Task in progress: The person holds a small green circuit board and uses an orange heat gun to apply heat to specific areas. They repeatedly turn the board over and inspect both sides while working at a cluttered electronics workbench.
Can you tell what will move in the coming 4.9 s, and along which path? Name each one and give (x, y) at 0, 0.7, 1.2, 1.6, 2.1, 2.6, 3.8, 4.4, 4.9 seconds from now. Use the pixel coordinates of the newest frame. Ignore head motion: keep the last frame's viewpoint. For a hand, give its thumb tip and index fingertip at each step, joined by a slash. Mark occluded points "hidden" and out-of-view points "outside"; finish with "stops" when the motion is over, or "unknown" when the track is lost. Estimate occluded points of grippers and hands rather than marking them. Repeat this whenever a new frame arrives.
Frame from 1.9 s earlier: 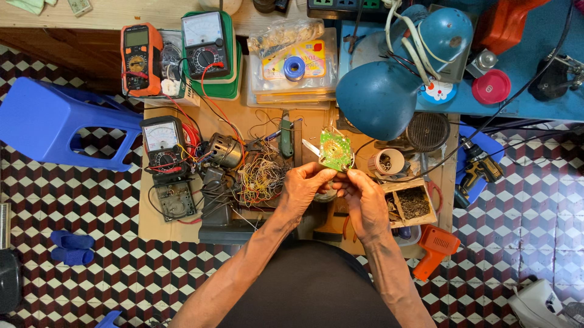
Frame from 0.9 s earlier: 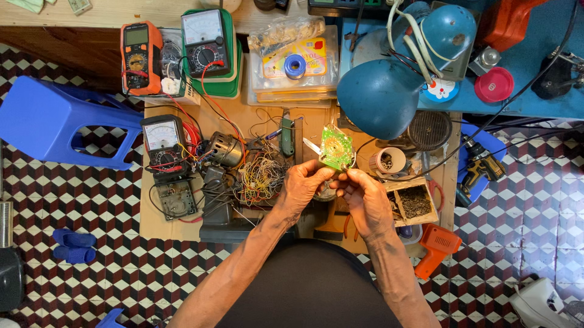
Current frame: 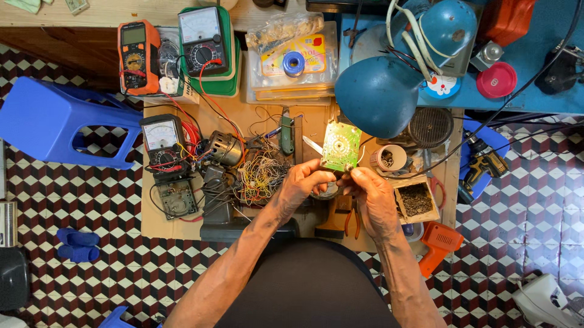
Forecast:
small green circuit board: (340, 147) (338, 150) (336, 152) (340, 148) (327, 156) (300, 165) (328, 143) stops
orange soldering heat gun: (440, 243) (440, 243) (440, 243) (440, 243) (454, 251) (445, 244) (394, 222) (390, 221) (389, 219)
left hand: (328, 173)/(334, 176) (327, 166)/(334, 178) (327, 165)/(332, 170) (332, 167)/(339, 177) (321, 175)/(327, 181) (295, 189)/(302, 193) (328, 164)/(337, 167) stops
right hand: (357, 172)/(345, 174) (358, 171)/(348, 177) (355, 166)/(347, 173) (358, 172)/(345, 178) (454, 259)/(452, 254) (425, 241)/(461, 249) (363, 229)/(373, 208) (358, 228)/(372, 206) (358, 222)/(375, 201)

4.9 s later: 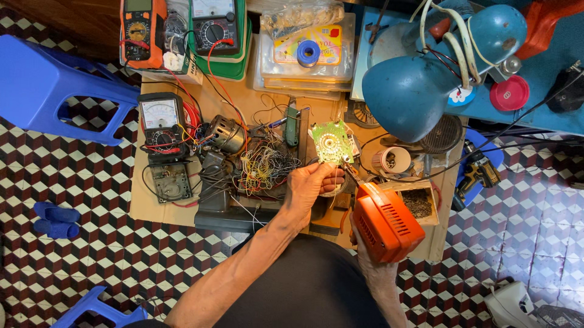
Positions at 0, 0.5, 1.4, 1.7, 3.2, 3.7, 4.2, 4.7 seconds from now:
small green circuit board: (332, 143) (332, 145) (332, 145) (332, 144) (332, 145) (332, 145) (331, 149) (326, 156)
orange soldering heat gun: (387, 222) (387, 223) (386, 222) (386, 223) (387, 222) (390, 225) (443, 281) (454, 267)
left hand: (331, 164)/(338, 168) (332, 166)/(339, 169) (332, 166)/(338, 168) (331, 166)/(339, 169) (331, 165)/(338, 170) (331, 165)/(339, 170) (328, 168)/(336, 173) (322, 178)/(327, 184)
right hand: (355, 222)/(374, 203) (352, 224)/(366, 206) (352, 222)/(372, 203) (354, 220)/(374, 202) (358, 221)/(376, 203) (358, 225)/(373, 206) (404, 254)/(424, 240) (420, 255)/(427, 251)

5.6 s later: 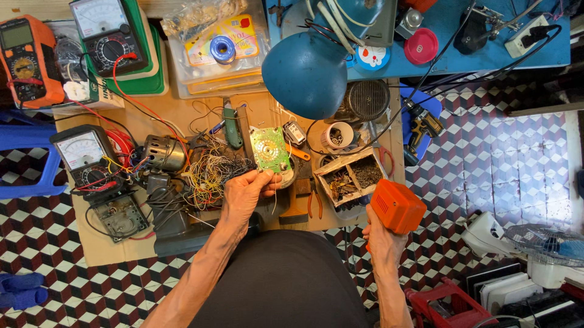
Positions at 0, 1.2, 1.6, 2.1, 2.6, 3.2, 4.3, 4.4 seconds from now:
small green circuit board: (269, 149) (273, 137) (277, 134) (278, 130) (271, 124) (263, 123) (271, 122) (271, 122)
orange soldering heat gun: (396, 208) (375, 217) (374, 219) (361, 211) (359, 208) (352, 195) (349, 189) (349, 189)
left hand: (268, 172)/(276, 175) (269, 157)/(281, 161) (277, 159)/(285, 162) (276, 159)/(281, 163) (272, 152)/(279, 151) (261, 140)/(273, 141) (274, 145)/(285, 146) (274, 144)/(285, 145)
right hand: (369, 207)/(375, 209) (336, 212)/(348, 189) (330, 208)/(342, 186) (325, 206)/(336, 184) (321, 203)/(332, 182) (315, 196)/(325, 175) stops

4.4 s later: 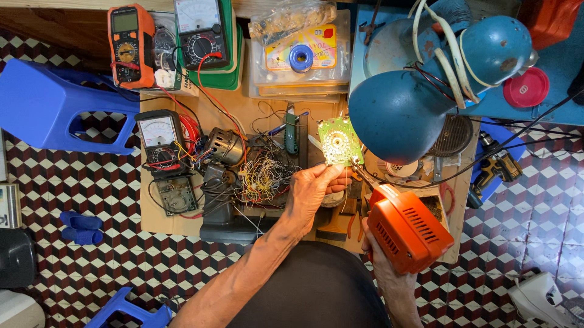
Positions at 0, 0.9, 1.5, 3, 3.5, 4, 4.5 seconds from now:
small green circuit board: (339, 142) (339, 144) (340, 145) (339, 146) (336, 147) (311, 143) (313, 153)
orange soldering heat gun: (408, 230) (408, 231) (409, 231) (436, 269) (499, 315) (448, 278) (435, 272)
left hand: (337, 166)/(347, 168) (337, 168)/(347, 170) (339, 169)/(348, 172) (336, 169)/(347, 172) (334, 171)/(343, 172) (301, 163)/(311, 164) (293, 166)/(304, 169)
right hand: (366, 225)/(379, 206) (370, 226)/(385, 207) (370, 226)/(385, 208) (423, 254)/(415, 230) (497, 296)/(507, 286) (438, 272)/(447, 279) (424, 266)/(433, 281)

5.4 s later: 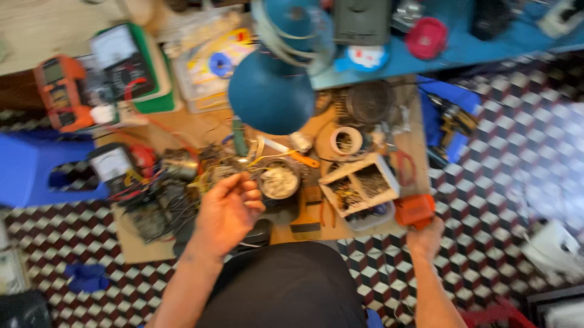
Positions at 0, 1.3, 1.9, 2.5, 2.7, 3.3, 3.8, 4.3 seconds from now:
small green circuit board: hidden (285, 135) (289, 142) (286, 137) (284, 137) (286, 144) (286, 158) (286, 154)
left hand: (234, 175)/(243, 177) (288, 160)/(299, 169) (290, 168)/(289, 145) (288, 168)/(289, 148) (288, 167)/(283, 147) (282, 151)/(283, 142) (284, 154)/(287, 147) (289, 158)/(291, 150)
right hand: (405, 214)/(435, 204) (318, 148)/(314, 145) (324, 142)/(321, 145) (322, 141)/(318, 144) (319, 140)/(317, 143) (324, 135)/(320, 138) (294, 146)/(296, 138) (291, 152)/(294, 144)

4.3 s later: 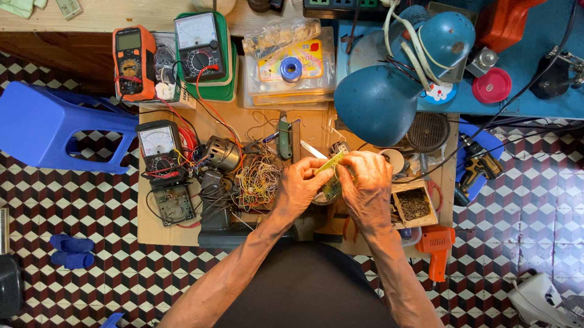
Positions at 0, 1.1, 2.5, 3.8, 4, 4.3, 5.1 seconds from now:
small green circuit board: (329, 169) (332, 173) (340, 181) (324, 201) (326, 203) (325, 204) (323, 198)
left hand: (330, 172)/(330, 165) (326, 169)/(326, 164) (324, 182)/(317, 163) (309, 187)/(313, 182) (311, 189)/(315, 183) stops
right hand: (338, 167)/(344, 161) (342, 167)/(348, 157) (357, 198)/(360, 183) (347, 209)/(346, 196) (349, 208)/(347, 196) (350, 212)/(351, 204) (323, 203)/(328, 199)

